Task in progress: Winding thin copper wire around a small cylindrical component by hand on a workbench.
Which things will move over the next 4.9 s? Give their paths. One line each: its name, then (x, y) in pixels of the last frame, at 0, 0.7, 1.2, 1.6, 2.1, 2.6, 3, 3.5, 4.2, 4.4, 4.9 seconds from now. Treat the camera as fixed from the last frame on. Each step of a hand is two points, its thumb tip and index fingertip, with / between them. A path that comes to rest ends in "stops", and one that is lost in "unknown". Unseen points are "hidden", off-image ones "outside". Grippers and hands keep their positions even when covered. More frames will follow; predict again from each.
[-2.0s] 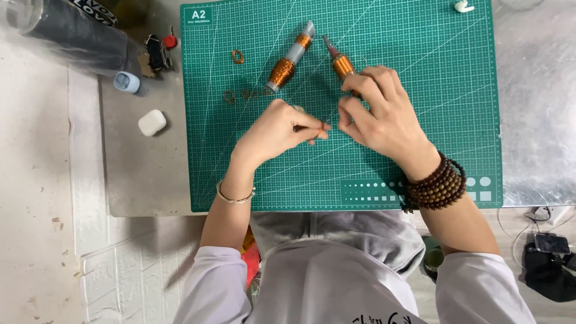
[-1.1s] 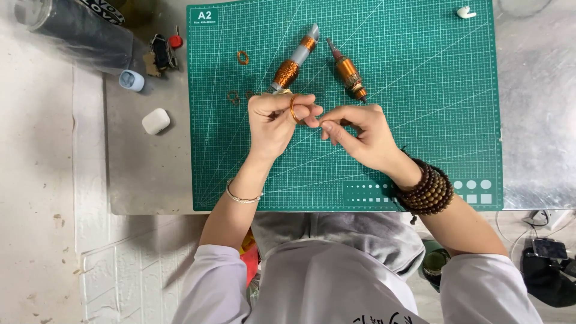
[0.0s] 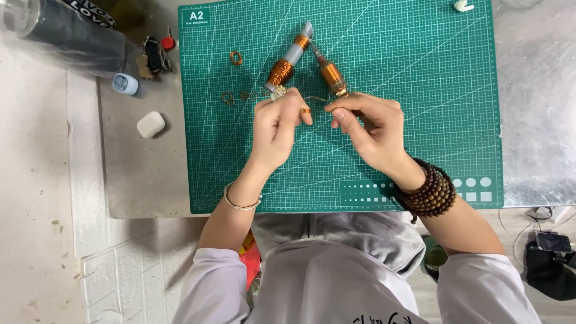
loop of thin copper wire: (305, 111) (310, 128) (314, 135) (305, 132) (307, 123) (309, 114) (310, 106) (310, 121) (301, 87) (295, 86) (328, 128)
left hand: (302, 99)/(314, 123) (314, 116)/(308, 141) (320, 109)/(308, 150) (324, 110)/(308, 139) (309, 99)/(294, 123) (302, 98)/(306, 122) (303, 112)/(328, 108) (318, 128)/(329, 114) (305, 93)/(313, 75) (301, 88)/(307, 71) (329, 126)/(340, 125)
right hand: (338, 105)/(327, 110) (338, 107)/(333, 114) (336, 117)/(332, 123) (330, 114)/(325, 109) (349, 104)/(341, 112) (360, 100)/(359, 107) (358, 89)/(353, 89) (350, 92)/(343, 92) (318, 127)/(312, 130) (318, 127)/(313, 133) (346, 103)/(338, 109)

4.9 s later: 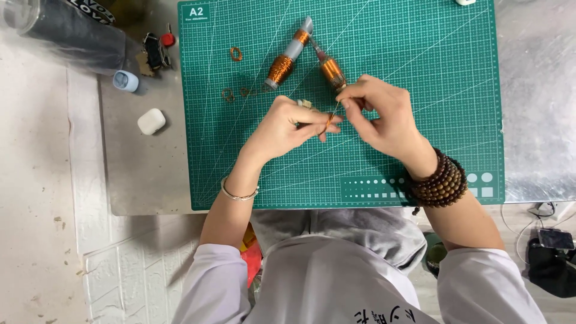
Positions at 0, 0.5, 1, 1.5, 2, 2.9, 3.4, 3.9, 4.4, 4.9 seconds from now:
loop of thin copper wire: (328, 123) (292, 91) (318, 106) (308, 124) (286, 106) (290, 76) (319, 113) (306, 88) (317, 92) (321, 87)
copper wire spool with pointed red tip: (332, 72) (332, 72) (332, 72) (305, 99) (310, 116) (317, 126) stops
left hand: (328, 121)/(339, 120) (301, 87)/(309, 76) (314, 109)/(325, 107) (316, 124)/(331, 121) (289, 90)/(302, 81) (297, 77)/(306, 65) (322, 110)/(332, 112) (314, 88)/(321, 75) (321, 91)/(327, 79) (318, 94)/(331, 78)
right hand: (345, 98)/(337, 104) (322, 112)/(313, 117) (331, 101)/(324, 106) (335, 91)/(332, 95) (327, 94)/(322, 99) (325, 112)/(315, 117) (358, 57)/(356, 65) (321, 108)/(323, 87) (318, 102)/(319, 100) (318, 97)/(320, 97)

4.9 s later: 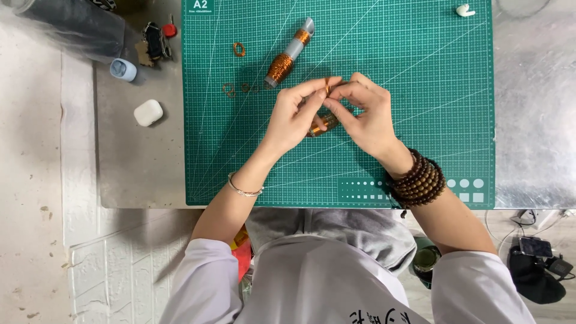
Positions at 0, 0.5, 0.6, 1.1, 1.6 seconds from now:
left hand: (323, 95)/(338, 79) (320, 89)/(333, 96) (321, 90)/(333, 103) (328, 97)/(336, 113) (323, 86)/(332, 102)
right hand: (323, 98)/(326, 98) (326, 105)/(327, 102) (336, 97)/(334, 85) (337, 97)/(328, 100) (338, 89)/(334, 92)

